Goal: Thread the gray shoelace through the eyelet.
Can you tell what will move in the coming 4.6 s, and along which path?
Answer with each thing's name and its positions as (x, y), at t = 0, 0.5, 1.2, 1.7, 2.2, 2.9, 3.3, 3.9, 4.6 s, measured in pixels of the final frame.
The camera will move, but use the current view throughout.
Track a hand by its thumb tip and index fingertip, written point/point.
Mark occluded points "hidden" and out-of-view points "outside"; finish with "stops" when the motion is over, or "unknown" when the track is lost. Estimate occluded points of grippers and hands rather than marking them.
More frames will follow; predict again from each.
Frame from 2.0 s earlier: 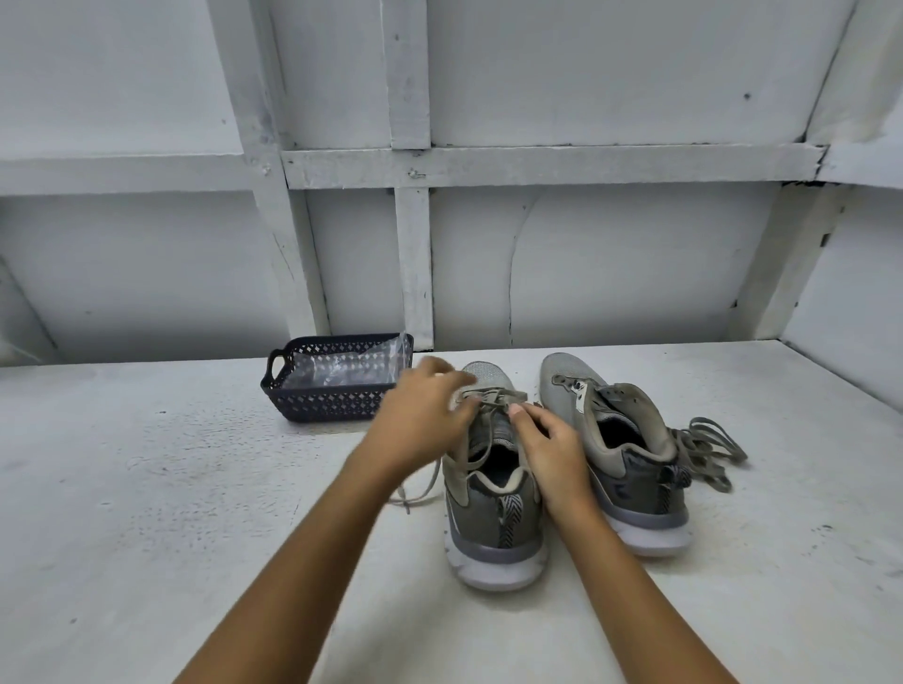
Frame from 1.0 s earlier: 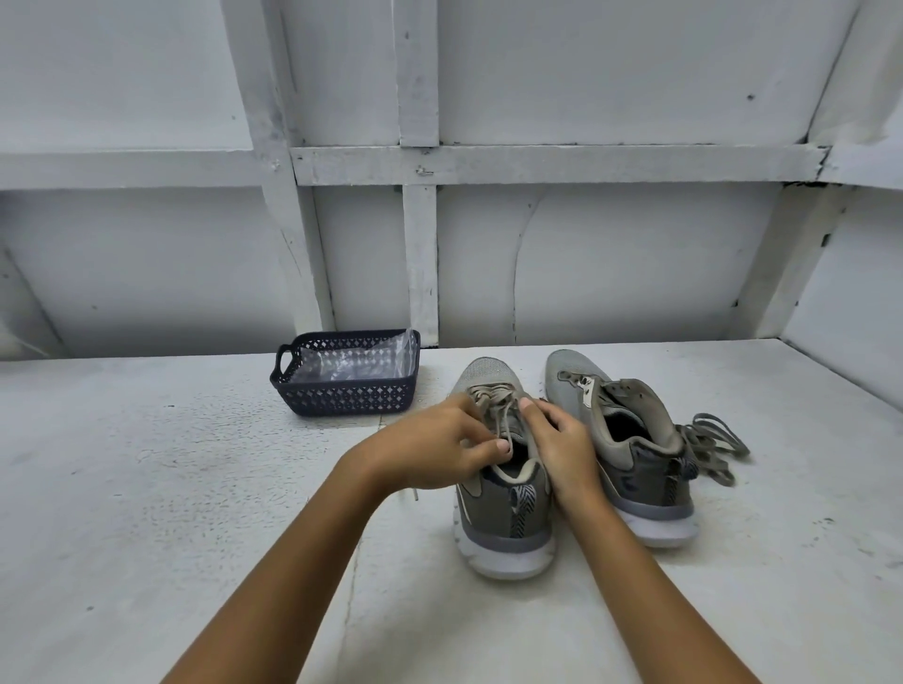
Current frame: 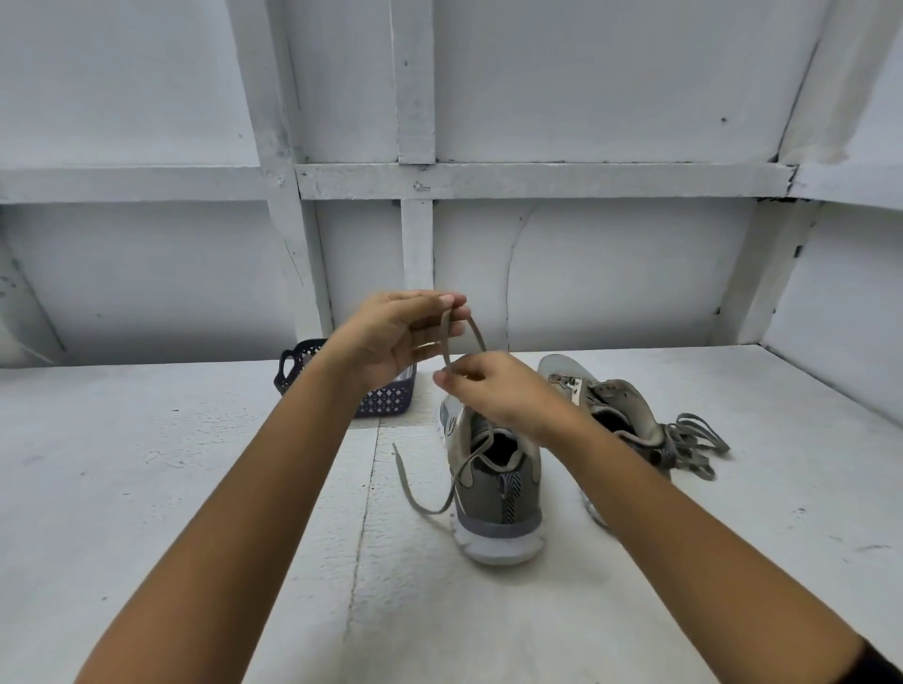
gray shoelace: (459, 331) (464, 374) (444, 389) (461, 387) (466, 387) (471, 389) (472, 390) (500, 394) (486, 401)
left hand: (452, 300)/(468, 301) (451, 373)/(470, 381) (424, 380)/(435, 375) (455, 392)/(460, 387) (461, 392)/(466, 385) (467, 390)/(476, 385) (476, 394)/(488, 405) (456, 394)/(476, 409) (454, 394)/(479, 419)
right hand: (431, 366)/(429, 381) (464, 315)/(449, 336) (461, 378)/(490, 394) (484, 396)/(486, 416) (483, 396)/(487, 416) (481, 395)/(481, 423) (476, 405)/(472, 420) (562, 321)/(560, 327) (490, 385)/(491, 399)

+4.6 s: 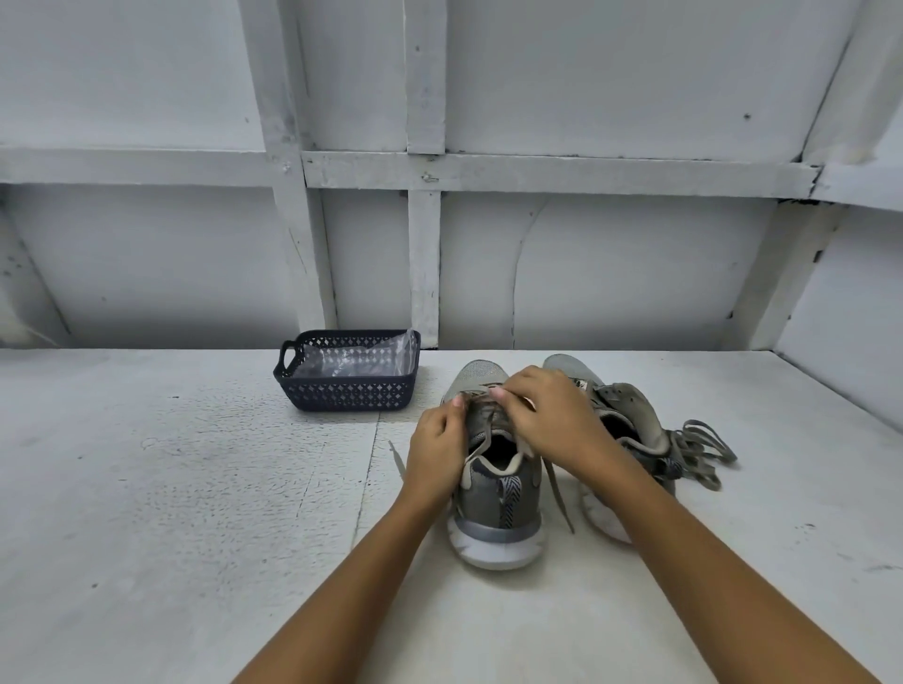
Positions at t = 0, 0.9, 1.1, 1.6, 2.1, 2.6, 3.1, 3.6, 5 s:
gray shoelace: (487, 401) (494, 421) (497, 421) (528, 363) (509, 359) (532, 414) (511, 397) stops
left hand: (455, 392)/(479, 418) (459, 392)/(484, 407) (462, 392)/(489, 406) (522, 372)/(533, 375) (503, 325)/(512, 334) (515, 374)/(499, 399) (499, 404)/(509, 409) (502, 396)/(507, 417) (498, 409)/(501, 403)
right hand: (492, 385)/(492, 399) (511, 432)/(520, 455) (518, 429)/(521, 452) (538, 294)/(535, 296) (517, 355)/(492, 368) (547, 366)/(540, 366) (522, 385)/(523, 382) (516, 381)/(518, 376) (523, 395)/(518, 403)

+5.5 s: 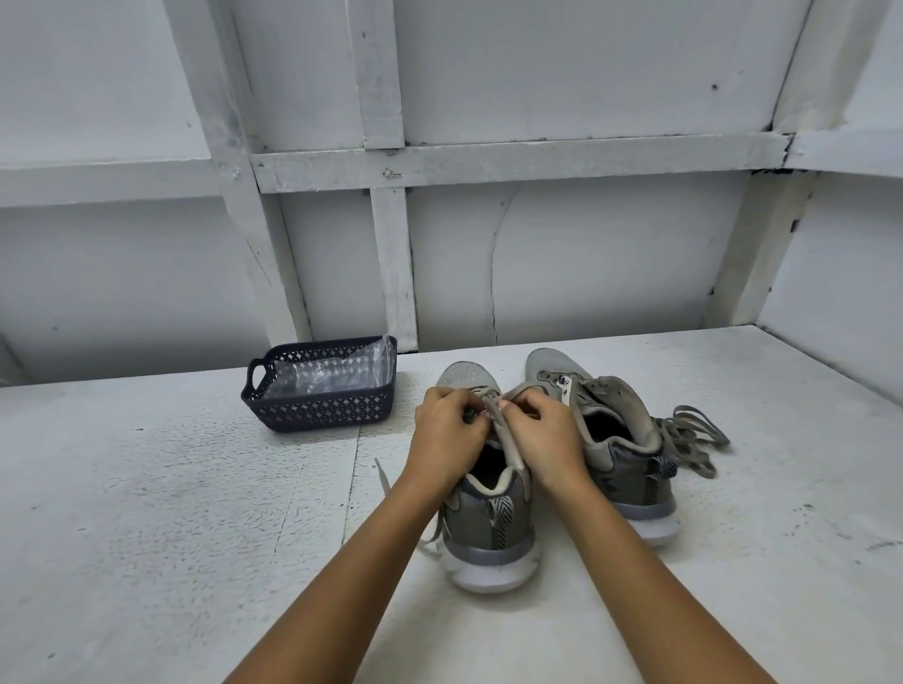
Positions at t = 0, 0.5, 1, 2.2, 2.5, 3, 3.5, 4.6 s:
gray shoelace: (492, 396) (454, 387) (460, 410) (470, 407) (469, 416) (434, 372) (434, 351) (447, 368)
left hand: (479, 411)/(480, 404) (389, 360)/(399, 364) (415, 389)/(402, 354) (455, 435)/(473, 443) (464, 458)/(447, 439) (419, 340)/(427, 357) (421, 307)/(433, 307) (436, 368)/(449, 372)
right hand: (501, 398)/(494, 407) (493, 395)/(489, 412) (495, 395)/(492, 398) (498, 397)/(492, 397) (498, 398)/(492, 398) (499, 374)/(493, 368) (421, 364)/(445, 362) (435, 314)/(440, 331)

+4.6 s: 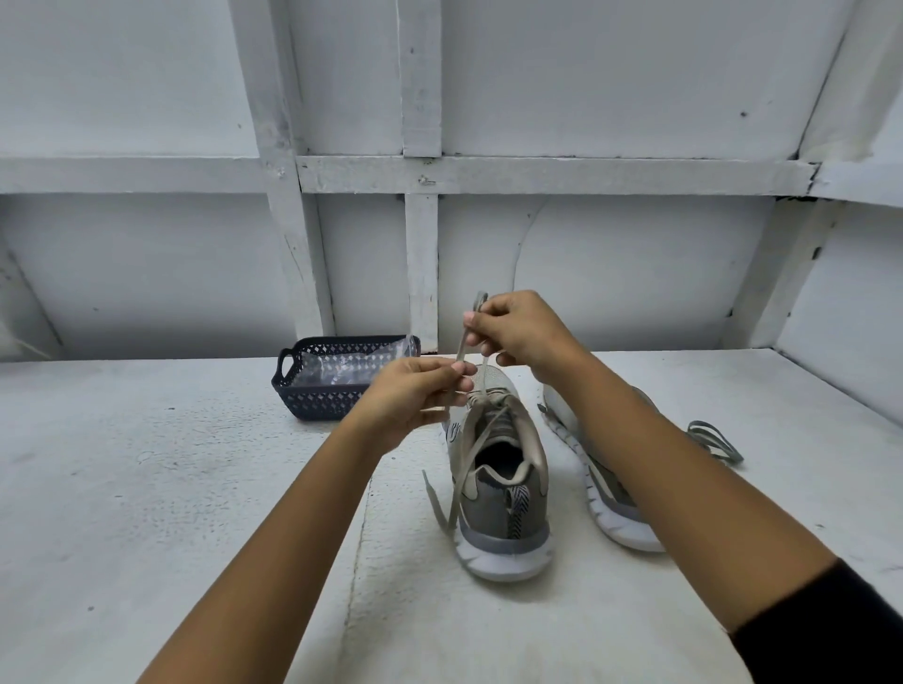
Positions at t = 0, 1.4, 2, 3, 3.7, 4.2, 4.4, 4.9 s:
gray shoelace: (474, 367) (477, 405) (476, 397) (500, 411) (516, 406) (511, 359) (494, 354) (515, 397)
left hand: (464, 366)/(476, 370) (472, 393)/(477, 392) (475, 398)/(483, 408) (465, 404)/(478, 405) (470, 403)/(472, 407) (520, 342)/(495, 327) (489, 316)/(499, 322) (489, 335)/(482, 322)
right hand: (465, 315)/(470, 331) (486, 405)/(482, 410) (486, 418)/(481, 420) (507, 405)/(503, 402) (520, 391)/(523, 418) (516, 319)/(512, 338) (519, 342)/(513, 360) (537, 403)/(525, 392)

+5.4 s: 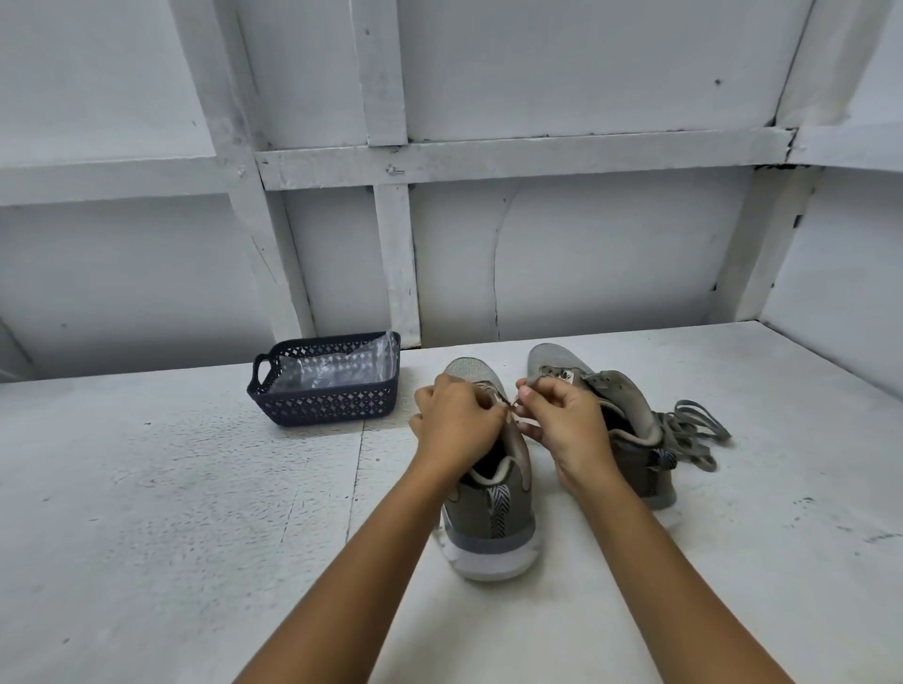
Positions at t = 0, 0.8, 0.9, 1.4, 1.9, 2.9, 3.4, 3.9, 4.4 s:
gray shoelace: (502, 401) (503, 398) (503, 398) (494, 403) (443, 418) (467, 419) (439, 384) (449, 376) (444, 400)
left hand: (503, 397)/(500, 417) (492, 406)/(497, 408) (493, 405)/(496, 407) (478, 393)/(476, 395) (333, 367)/(341, 368) (449, 425)/(435, 454) (413, 350)/(423, 377) (409, 406)/(426, 428) (398, 386)/(406, 378)
right hand: (518, 388)/(515, 387) (516, 400)/(518, 405) (513, 400)/(514, 407) (502, 406)/(499, 414) (505, 405)/(511, 395) (503, 402)/(506, 394) (459, 331)/(443, 402) (472, 320)/(460, 327) (448, 358)/(446, 372)

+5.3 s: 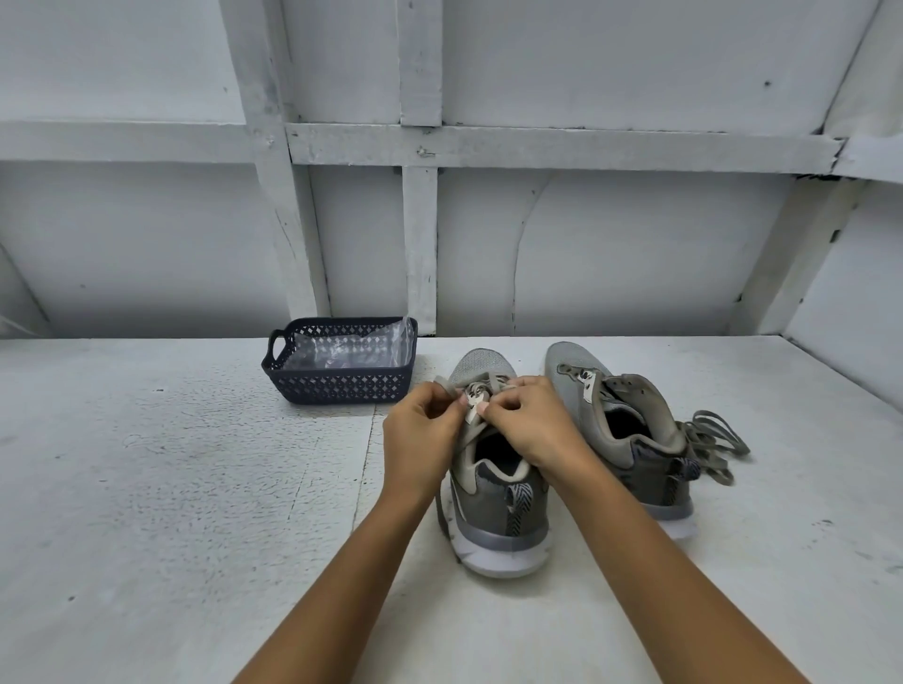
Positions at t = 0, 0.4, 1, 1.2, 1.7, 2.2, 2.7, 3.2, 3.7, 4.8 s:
gray shoelace: (477, 398) (480, 399) (505, 394) (515, 421) (492, 413) (491, 404) stops
left hand: (465, 400)/(467, 405) (470, 399)/(472, 427) (465, 399)/(451, 389) (466, 399)/(450, 389) (457, 402)/(469, 402) (457, 372)/(462, 387) (475, 385)/(477, 392) (474, 385)/(481, 393) (470, 369)/(471, 384) (476, 386)/(474, 392)
right hand: (470, 401)/(471, 413) (482, 418)/(479, 424) (585, 346)/(578, 357) (572, 357)/(573, 374) (535, 381)/(527, 393) (515, 363)/(519, 372) (511, 382)/(511, 395) (512, 381)/(508, 396) (511, 364)/(508, 382) (502, 379)/(498, 386)

